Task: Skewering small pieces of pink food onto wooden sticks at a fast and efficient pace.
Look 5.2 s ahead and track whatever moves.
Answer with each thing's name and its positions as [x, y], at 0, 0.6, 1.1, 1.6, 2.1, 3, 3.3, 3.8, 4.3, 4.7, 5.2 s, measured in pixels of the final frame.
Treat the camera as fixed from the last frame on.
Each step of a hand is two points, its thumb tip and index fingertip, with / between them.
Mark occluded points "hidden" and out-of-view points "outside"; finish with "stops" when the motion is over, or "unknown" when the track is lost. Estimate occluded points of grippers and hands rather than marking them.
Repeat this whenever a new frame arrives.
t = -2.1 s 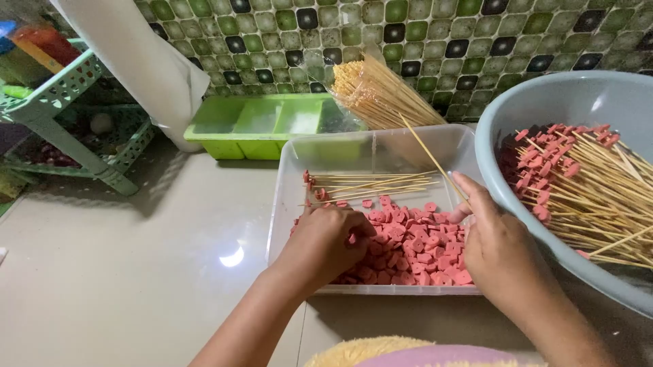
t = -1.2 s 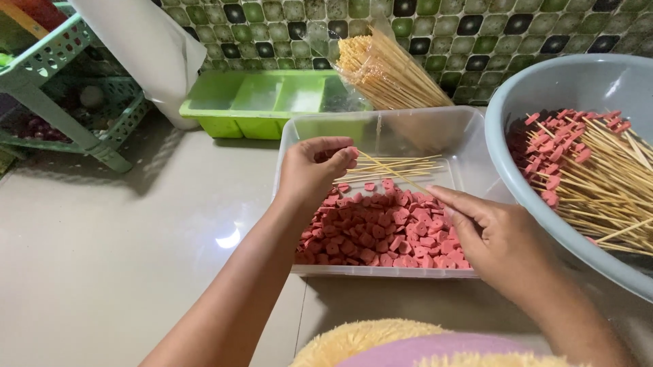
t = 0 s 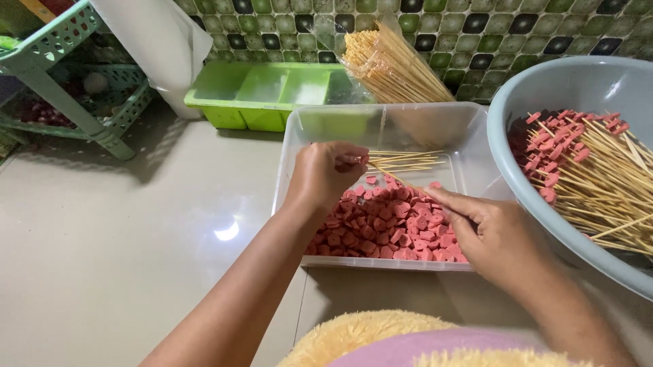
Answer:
wooden skewer: hidden hidden hidden hidden hidden [410, 172] [408, 173] [406, 177] [406, 178] [406, 179] [391, 185]
left hand: [361, 168]/[367, 154] [329, 158]/[341, 168] [348, 57]/[354, 60] [377, 34]/[379, 36] unknown
right hand: [455, 218]/[429, 190] [448, 213]/[440, 170] [447, 212]/[444, 171] [443, 210]/[441, 170] [443, 210]/[451, 159] [444, 204]/[428, 180] [444, 202]/[429, 184] [442, 204]/[428, 187] [441, 206]/[428, 188] [441, 205]/[428, 189] [437, 215]/[418, 194]

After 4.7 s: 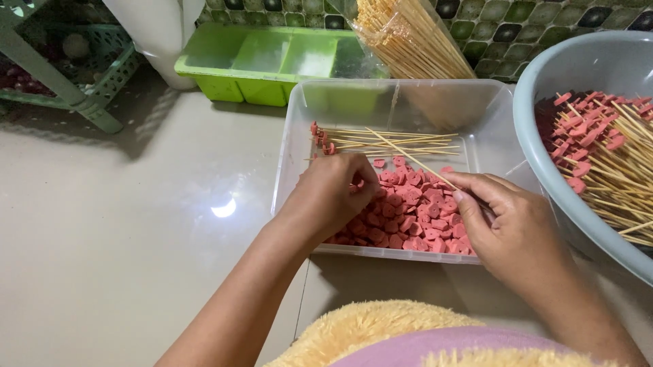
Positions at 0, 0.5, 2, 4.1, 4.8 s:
wooden skewer: [422, 165] [407, 172] [410, 179] hidden hidden
left hand: [368, 188]/[372, 190] [355, 149]/[355, 135] [379, 176]/[378, 152] outside [405, 204]/[387, 203]
right hand: [461, 196]/[446, 176] [456, 207]/[436, 182] [452, 209]/[432, 188] [455, 195]/[465, 145] [505, 159]/[496, 134]

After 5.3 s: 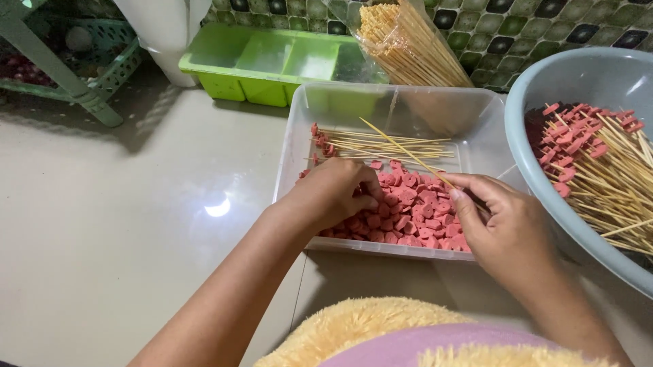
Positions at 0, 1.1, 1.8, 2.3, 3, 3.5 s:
wooden skewer: [416, 160] [407, 169] [407, 174] [408, 177] [407, 183] hidden
pink food slice: hidden [348, 134] [352, 144] [354, 150] hidden hidden
left hand: [369, 202]/[373, 200] [353, 133]/[355, 125] [351, 149]/[357, 136] [362, 157]/[360, 141] [368, 167]/[374, 166] [358, 115]/[351, 111]
right hand: [457, 194]/[445, 177] [451, 208]/[433, 182] [452, 208]/[433, 184] [449, 207]/[431, 184] [447, 207]/[430, 188] [456, 199]/[457, 158]

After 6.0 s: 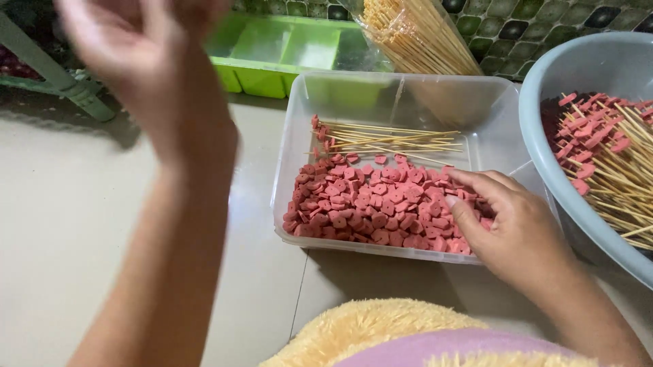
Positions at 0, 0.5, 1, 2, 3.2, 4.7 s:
wooden skewer: hidden [509, 155] [505, 179] [452, 167] [478, 191] [474, 198]
pink food slice: hidden hidden hidden hidden [367, 142] [354, 151]
left hand: outside [427, 200]/[425, 152] [383, 201]/[372, 195] [363, 185]/[368, 179] [365, 140]/[361, 124] [373, 156]/[373, 128]
right hand: [456, 203]/[447, 174] [536, 136]/[515, 143] [500, 150]/[466, 154] [464, 186]/[439, 157] [455, 195]/[437, 160] [449, 198]/[429, 171]

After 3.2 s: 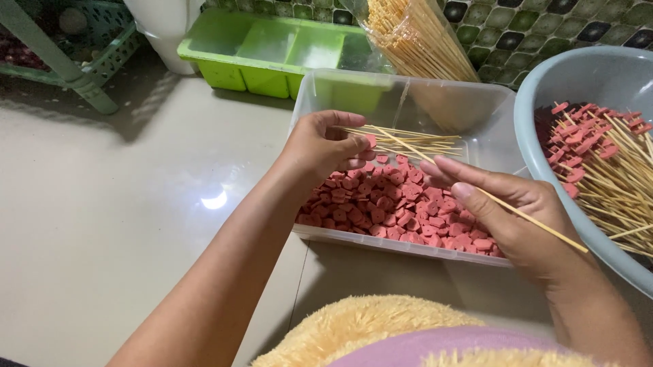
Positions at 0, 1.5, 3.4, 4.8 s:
wooden skewer: hidden hidden [326, 3] [409, 145]
pink food slice: [369, 141] [356, 149] hidden hidden
left hand: [367, 138]/[363, 124] [375, 155]/[375, 128] outside [363, 179]/[373, 176]
right hand: [453, 191]/[436, 159] [447, 195]/[428, 169] [452, 186]/[436, 162] [483, 191]/[446, 155]

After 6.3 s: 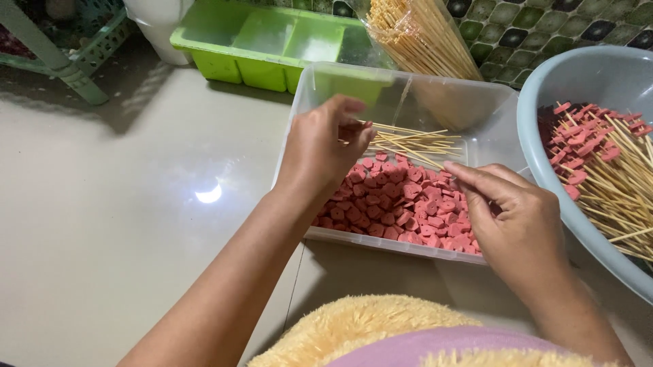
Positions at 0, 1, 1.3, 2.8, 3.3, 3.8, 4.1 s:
wooden skewer: hidden hidden hidden hidden hidden [567, 168] [605, 157]
left hand: [371, 134]/[366, 117] [385, 153]/[383, 109] [377, 153]/[374, 152] [362, 3]/[342, 1] outside [411, 135]/[409, 151] [388, 190]/[369, 182]
right hand: [472, 188]/[447, 165] [472, 193]/[444, 170] [469, 193]/[450, 166] [463, 186]/[449, 168] [461, 187]/[449, 169] [536, 149]/[495, 155] [538, 159]/[512, 178]

